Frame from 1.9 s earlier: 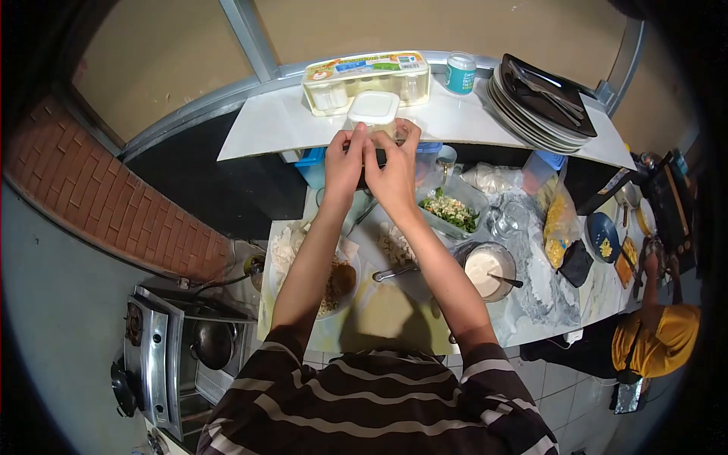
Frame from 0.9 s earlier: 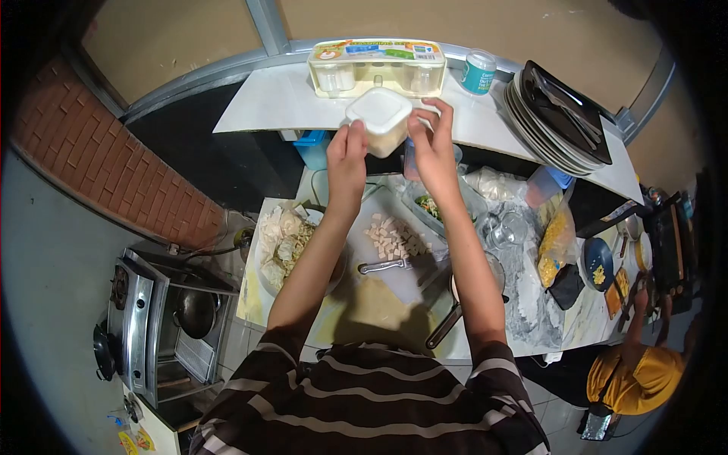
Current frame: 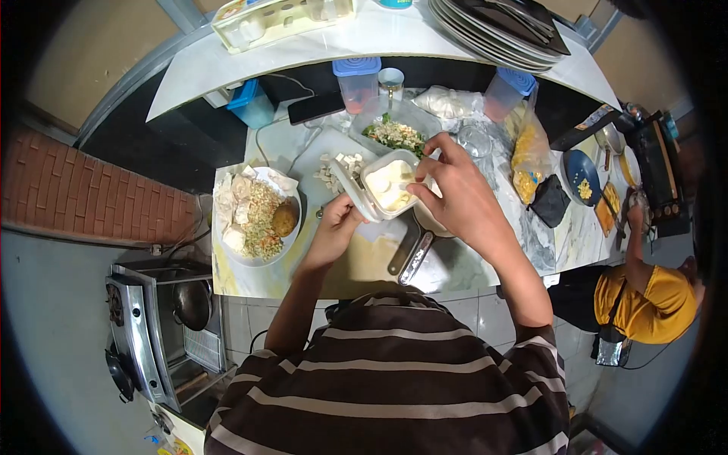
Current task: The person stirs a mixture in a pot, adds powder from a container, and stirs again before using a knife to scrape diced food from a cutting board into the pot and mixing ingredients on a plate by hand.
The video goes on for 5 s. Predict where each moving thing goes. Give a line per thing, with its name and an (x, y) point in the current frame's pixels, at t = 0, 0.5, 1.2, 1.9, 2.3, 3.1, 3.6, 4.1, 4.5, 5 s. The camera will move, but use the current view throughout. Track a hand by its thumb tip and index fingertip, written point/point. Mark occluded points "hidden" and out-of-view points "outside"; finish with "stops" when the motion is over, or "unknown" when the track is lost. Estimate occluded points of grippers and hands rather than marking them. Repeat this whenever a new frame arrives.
small plastic seasoning container with white hinged lid: (387, 187) (399, 191) (409, 198) (414, 197) (417, 198) (415, 201) (414, 201) (412, 197) (416, 203) (413, 207)
small white plastic scoop: (402, 179) (411, 178) (420, 188) (424, 188) (424, 192) (422, 193) (417, 197) (431, 197) (428, 198) (417, 203)
left hand: (364, 206)/(372, 200) (377, 216)/(383, 207) (388, 219)/(393, 213) (394, 217)/(398, 211) (392, 219)/(397, 213) (393, 223)/(397, 214) (394, 224)/(398, 214) (384, 225)/(388, 210) (386, 229)/(391, 219) (392, 231)/(396, 224)
right hand: (417, 184)/(423, 175) (431, 187)/(431, 176) (437, 198)/(438, 183) (440, 184)/(442, 182) (452, 185)/(451, 185) (442, 187)/(442, 187) (439, 188)/(438, 190) (456, 190)/(452, 195) (454, 191)/(453, 194) (436, 195)/(436, 194)

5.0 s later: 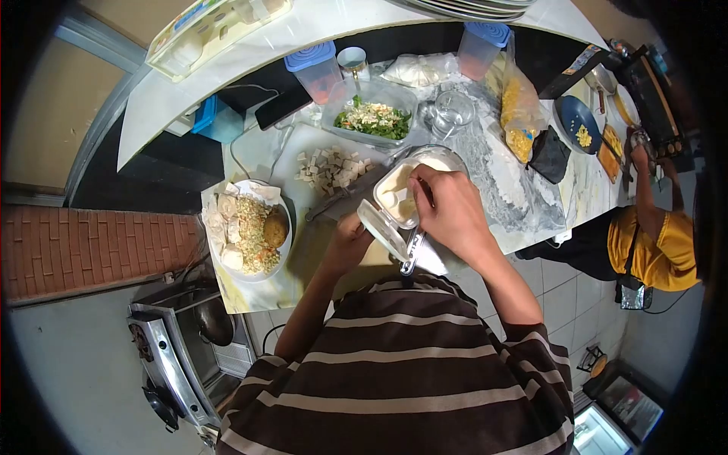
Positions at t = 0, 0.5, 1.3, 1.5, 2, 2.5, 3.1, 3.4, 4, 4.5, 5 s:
small plastic seasoning container with white hinged lid: (397, 197) (401, 193) (401, 198) (402, 197) (400, 198) (388, 192) (362, 186) (374, 190) (392, 198) stops
small white plastic scoop: (397, 196) (409, 191) (401, 198) (409, 191) (404, 195) (434, 181) (424, 185) (419, 187) (407, 192) (390, 201) (389, 203)
left hand: (379, 227)/(382, 219) (376, 229)/(377, 211) (378, 232)/(381, 219) (377, 231)/(380, 219) (379, 231)/(382, 219) (362, 228)/(366, 214) (338, 223)/(341, 211) (351, 228)/(356, 214) (365, 235)/(371, 226) (369, 237)/(373, 217) (369, 237)/(373, 216)
right hand: (417, 184)/(418, 181) (435, 176)/(433, 180) (426, 182)/(425, 183) (433, 179)/(434, 182) (426, 184)/(427, 182) (459, 172)/(455, 175) (469, 174)/(467, 165) (527, 153)/(528, 152) (430, 182)/(435, 181) (414, 188)/(419, 185) (410, 190)/(415, 188)

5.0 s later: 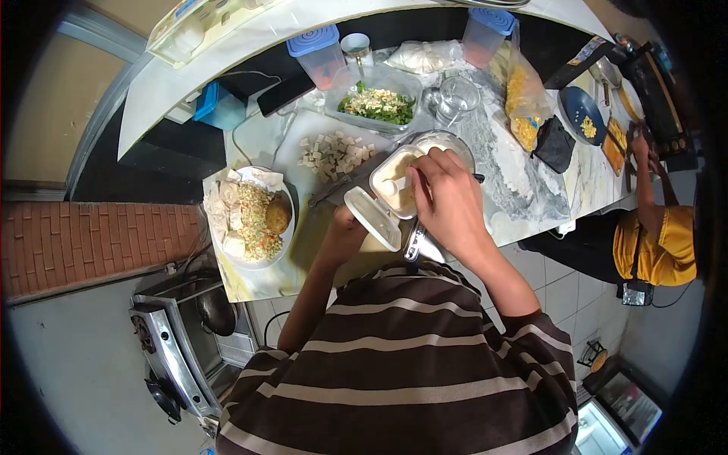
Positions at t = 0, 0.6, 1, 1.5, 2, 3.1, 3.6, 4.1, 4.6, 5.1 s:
small plastic seasoning container with white hinged lid: (395, 184) (394, 181) (389, 178) (386, 179) (379, 179) (240, 106) (207, 23) (216, 21) (209, 39) (209, 39)
small white plastic scoop: (395, 185) (426, 172) (467, 167) (474, 165) hidden hidden hidden hidden hidden hidden
metal stirring spoon: (479, 177) (479, 177) (479, 177) (479, 177) (479, 177) (479, 177) (479, 177) (458, 175) (452, 172) (450, 172)
left hand: (374, 222)/(377, 201) (365, 219)/(372, 209) (360, 216)/(368, 204) (359, 218)/(368, 207) (355, 219)/(363, 209) (224, 142)/(237, 140) (207, 35)/(222, 37) (205, 25)/(191, 44) (430, 235)/(418, 235) (435, 221)/(430, 222)
right hand: (416, 172)/(421, 170) (455, 159)/(454, 161) (497, 161)/(491, 162) (502, 158)/(497, 159) (495, 146)/(498, 143) (387, 178)/(387, 143) (446, 179)/(447, 150) (476, 175)/(483, 160) (461, 175)/(462, 166) (470, 176)/(469, 175)

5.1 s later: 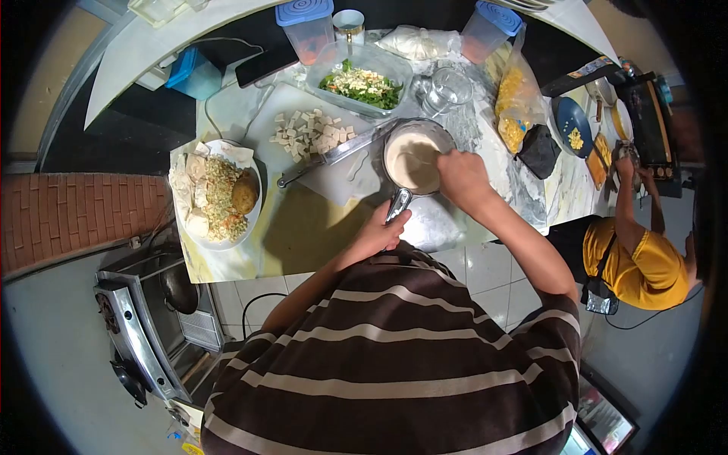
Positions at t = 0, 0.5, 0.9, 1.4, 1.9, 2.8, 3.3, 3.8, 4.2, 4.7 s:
steel saucepan with long handle: (417, 157) (415, 155) (412, 154) (406, 150) (408, 148) (369, 149) (342, 157) (342, 178) (344, 190) (335, 206)
metal stirring spoon: (432, 165) (433, 177) (429, 149) (421, 154) (424, 138) (401, 147) (368, 155) (352, 177) (354, 226) (352, 242)
left hand: (411, 214)/(406, 215) (409, 212)/(406, 209) (403, 213)/(398, 204) (399, 215)/(392, 212) (400, 223)/(395, 223) (359, 237)/(351, 241) (331, 252)/(322, 254) (322, 267)/(316, 267) (325, 278)/(319, 275) (320, 296)/(315, 294)
right hand: (453, 172)/(451, 170) (447, 179)/(447, 176) (442, 173)/(442, 170) (441, 176)/(438, 168) (442, 156)/(441, 155) (418, 159)/(416, 155) (387, 182)/(376, 169) (372, 206)/(364, 196) (378, 230)/(375, 221) (373, 247)/(372, 238)

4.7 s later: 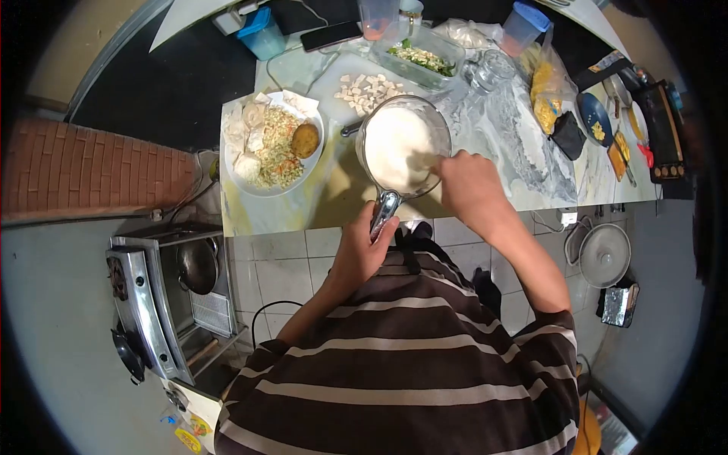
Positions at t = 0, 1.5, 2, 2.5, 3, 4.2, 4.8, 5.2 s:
steel saucepan with long handle: (404, 147) (404, 156) (406, 160) (402, 148) (385, 152) (395, 157) (424, 151) (419, 149)
metal stirring spoon: (429, 167) (434, 170) (428, 163) (426, 146) (405, 140) (420, 168) (439, 175) (446, 147)
left hand: (395, 219)/(386, 221) (402, 230)/(391, 229) (403, 230)/(390, 227) (400, 219)/(387, 218) (388, 225)/(376, 224) (392, 228)/(380, 226) (410, 219)/(401, 216) (407, 217)/(397, 212)
right hand: (450, 170)/(448, 164) (451, 173)/(445, 166) (443, 176)/(436, 168) (438, 157)/(435, 149) (424, 161)/(419, 154) (436, 172)/(433, 170) (458, 175)/(455, 169) (456, 165)/(450, 161)

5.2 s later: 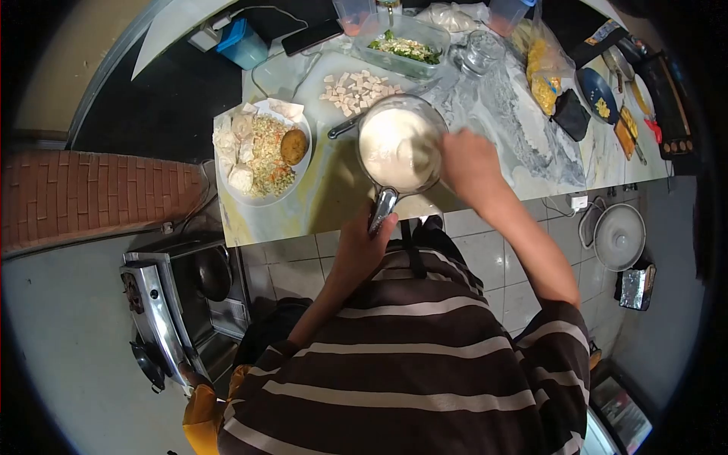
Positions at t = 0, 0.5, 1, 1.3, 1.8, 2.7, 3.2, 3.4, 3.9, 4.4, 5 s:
steel saucepan with long handle: (403, 146) (396, 138) (375, 128) (350, 118) (346, 110) (360, 110) (369, 113) (370, 113) (353, 113) (348, 121) (367, 132)
metal stirring spoon: (431, 141) (429, 133) (409, 122) (386, 133) (383, 120) (377, 93) (387, 93) (386, 120) (368, 117) (365, 141) (381, 112)
left hand: (394, 219)/(385, 214) (391, 211)/(379, 211) (371, 201)/(359, 198) (350, 190)/(338, 189) (342, 180)/(329, 181) (344, 178)/(334, 179) (356, 183)/(344, 177) (357, 181)/(345, 177) (346, 182)/(337, 179) (340, 189)/(330, 189) (348, 207)/(342, 214)
right hand: (443, 159)/(438, 156) (435, 152)/(430, 150) (415, 132)/(414, 127) (402, 132)/(394, 127) (388, 132)/(388, 126) (389, 117)/(390, 115) (394, 117)/(396, 118) (402, 126)/(398, 122) (390, 124)/(383, 117) (382, 139)/(377, 133) (408, 130)/(402, 120)

